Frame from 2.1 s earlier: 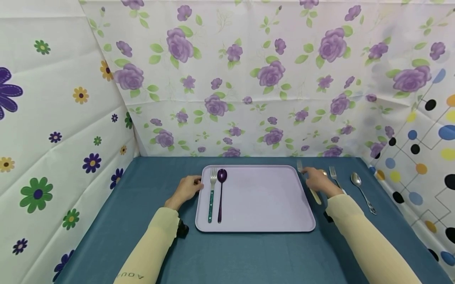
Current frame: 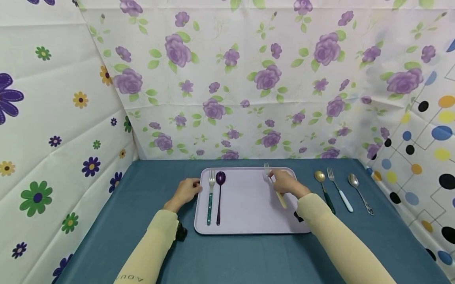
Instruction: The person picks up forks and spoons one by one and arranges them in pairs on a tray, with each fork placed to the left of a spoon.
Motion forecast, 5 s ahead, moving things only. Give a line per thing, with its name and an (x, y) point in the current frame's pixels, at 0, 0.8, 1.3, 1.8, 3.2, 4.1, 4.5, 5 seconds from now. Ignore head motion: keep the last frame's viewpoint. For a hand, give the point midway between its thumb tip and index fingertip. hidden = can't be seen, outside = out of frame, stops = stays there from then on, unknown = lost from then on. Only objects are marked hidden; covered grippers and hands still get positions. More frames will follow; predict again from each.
fork with cream handle: (275, 186) (265, 190) (257, 192) (252, 194) (242, 197) stops
right hand: (269, 180) (258, 183) (252, 184) (247, 185) (239, 196) (238, 193) (251, 177) (271, 172)

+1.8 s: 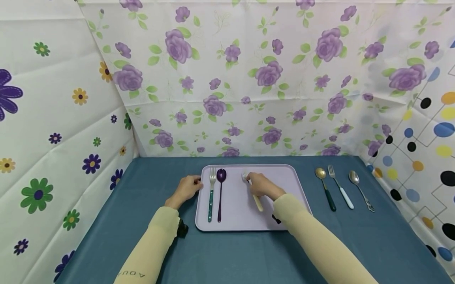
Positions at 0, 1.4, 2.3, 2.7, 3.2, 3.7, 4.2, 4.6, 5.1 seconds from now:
fork with cream handle: (252, 192) (243, 195) stops
right hand: (247, 182) (240, 193) (238, 191) (252, 174) (272, 169) (293, 168) (306, 171) (312, 173) (320, 179)

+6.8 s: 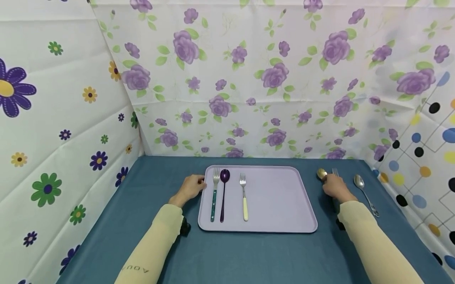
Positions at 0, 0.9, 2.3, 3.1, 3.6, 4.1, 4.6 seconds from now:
gold spoon with green handle: (330, 190) (320, 188) (303, 185) (288, 187) (278, 188) (272, 189) (267, 190)
right hand: (321, 182) (313, 178) (296, 177) (281, 178) (271, 178) (266, 180) (262, 181)

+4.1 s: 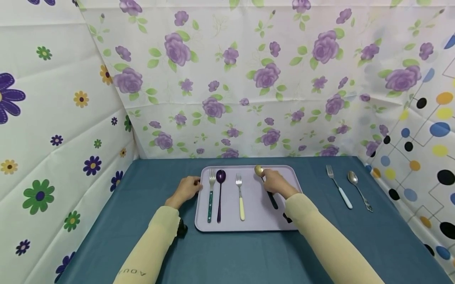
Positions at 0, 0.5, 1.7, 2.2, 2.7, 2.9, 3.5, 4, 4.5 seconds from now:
gold spoon with green handle: (267, 188) (263, 189) (255, 193) (253, 195) stops
right hand: (262, 179) (257, 181) (250, 189) (249, 191) (249, 191) (248, 192) (264, 175) (296, 166) (308, 166)

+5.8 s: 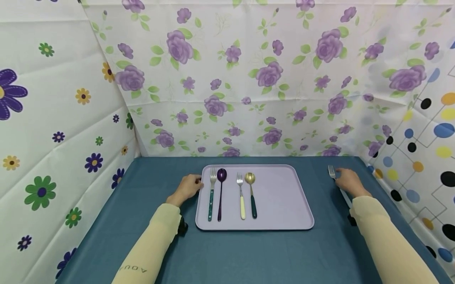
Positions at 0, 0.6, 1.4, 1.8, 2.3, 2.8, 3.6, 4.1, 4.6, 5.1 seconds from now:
fork with light blue handle: (341, 187) (341, 187) (341, 187) (342, 187) (341, 187) (332, 185) (324, 185) (317, 185) (311, 185) (303, 186)
right hand: (333, 175) (332, 178) (331, 179) (331, 179) (331, 178) (323, 176) (315, 176) (309, 176) (303, 177) (295, 178)

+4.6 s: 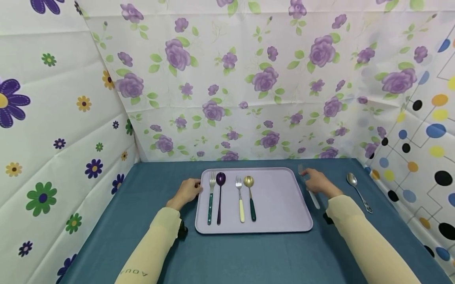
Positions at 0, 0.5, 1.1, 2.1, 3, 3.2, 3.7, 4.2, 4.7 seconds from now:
fork with light blue handle: (309, 187) (301, 188) (291, 189) (276, 193) (271, 195) stops
right hand: (301, 179) (293, 180) (284, 182) (270, 186) (266, 190) (266, 191) (266, 194) (279, 179) (294, 175)

